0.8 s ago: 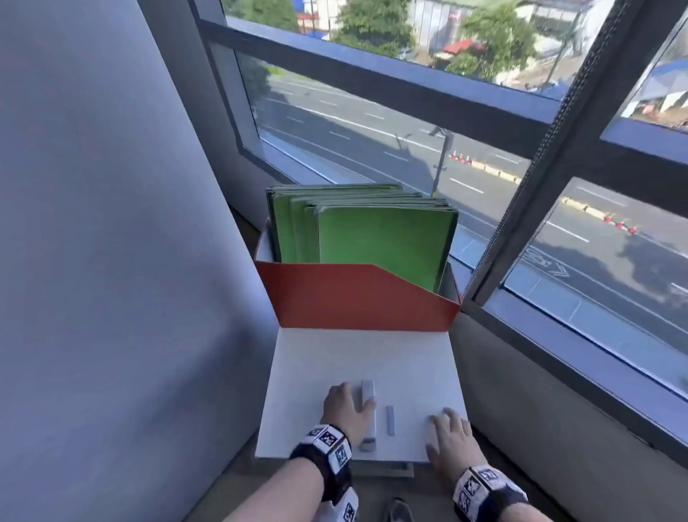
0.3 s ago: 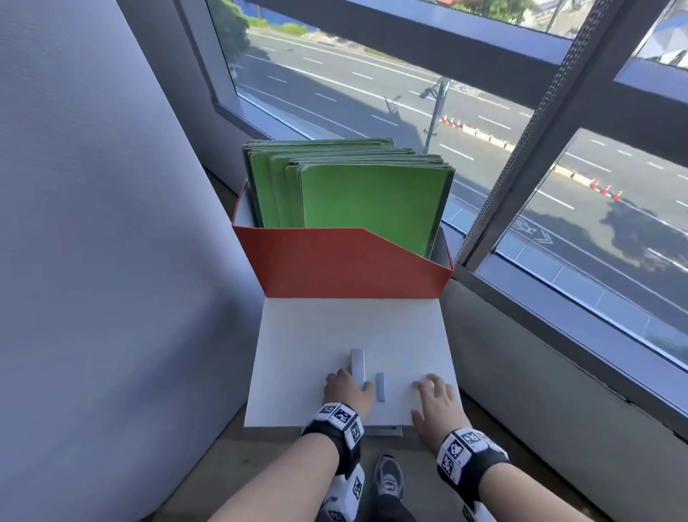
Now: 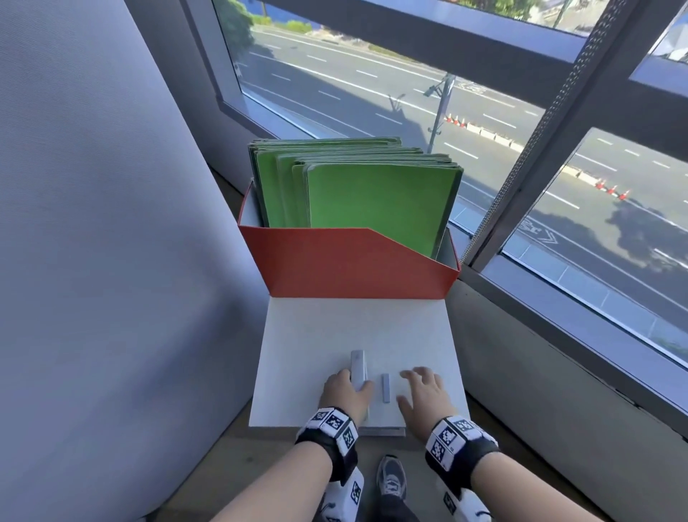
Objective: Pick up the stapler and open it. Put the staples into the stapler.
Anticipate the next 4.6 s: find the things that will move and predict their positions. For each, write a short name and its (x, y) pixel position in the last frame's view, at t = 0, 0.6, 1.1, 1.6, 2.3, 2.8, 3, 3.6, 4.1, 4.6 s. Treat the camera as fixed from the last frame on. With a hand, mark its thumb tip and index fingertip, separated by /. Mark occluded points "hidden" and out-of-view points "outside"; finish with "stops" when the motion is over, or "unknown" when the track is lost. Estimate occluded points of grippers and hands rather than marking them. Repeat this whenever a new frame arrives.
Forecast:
white stapler: (359, 379) (347, 377) (354, 371) (353, 386) (359, 369) (358, 369) (355, 360) stops
strip of staples: (386, 387) (386, 387) (386, 387) (386, 387) (386, 387) (386, 387) (386, 387) (388, 384) (364, 351) (357, 359)
left hand: (369, 381)/(359, 389) (359, 405)/(348, 394) (348, 365)/(367, 363) (345, 375)/(362, 370) (355, 382)/(374, 377) (351, 382)/(373, 380) (347, 370)/(368, 369) (344, 367)/(359, 361) (348, 369)/(363, 361) (354, 368)/(367, 361)
right hand: (399, 393)/(402, 370) (338, 379)/(353, 361) (352, 380)/(359, 349) (351, 378)/(359, 361) (356, 315)/(366, 319) (357, 307)/(366, 313) (378, 357)/(382, 344) (384, 397)/(387, 375) (365, 351)/(369, 348) (364, 359)/(362, 354)

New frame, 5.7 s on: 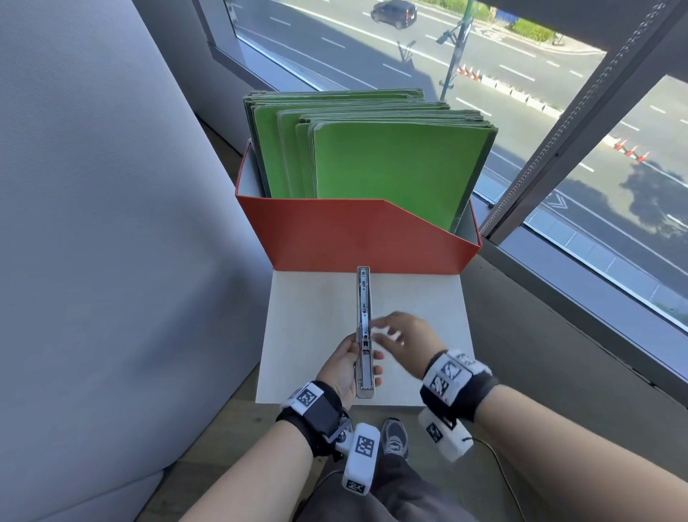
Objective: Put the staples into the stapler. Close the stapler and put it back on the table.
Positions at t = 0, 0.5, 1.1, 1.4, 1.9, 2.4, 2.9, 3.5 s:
white stapler: (364, 335) (368, 349) (366, 359) (366, 350) (375, 351) (366, 343) (306, 300) (299, 300)
left hand: (357, 347)/(373, 339) (359, 364)/(375, 355) (359, 348)/(373, 344) (360, 316)/(378, 336) (384, 338)/(384, 334) (374, 326)/(377, 326) (307, 284)/(295, 287) (301, 288)/(294, 291)
right hand: (375, 331)/(368, 323) (376, 277)/(373, 281) (368, 327)/(360, 317) (372, 375)/(366, 371) (379, 373)/(377, 373) (364, 366)/(366, 362) (304, 315)/(312, 294) (294, 316)/(296, 307)

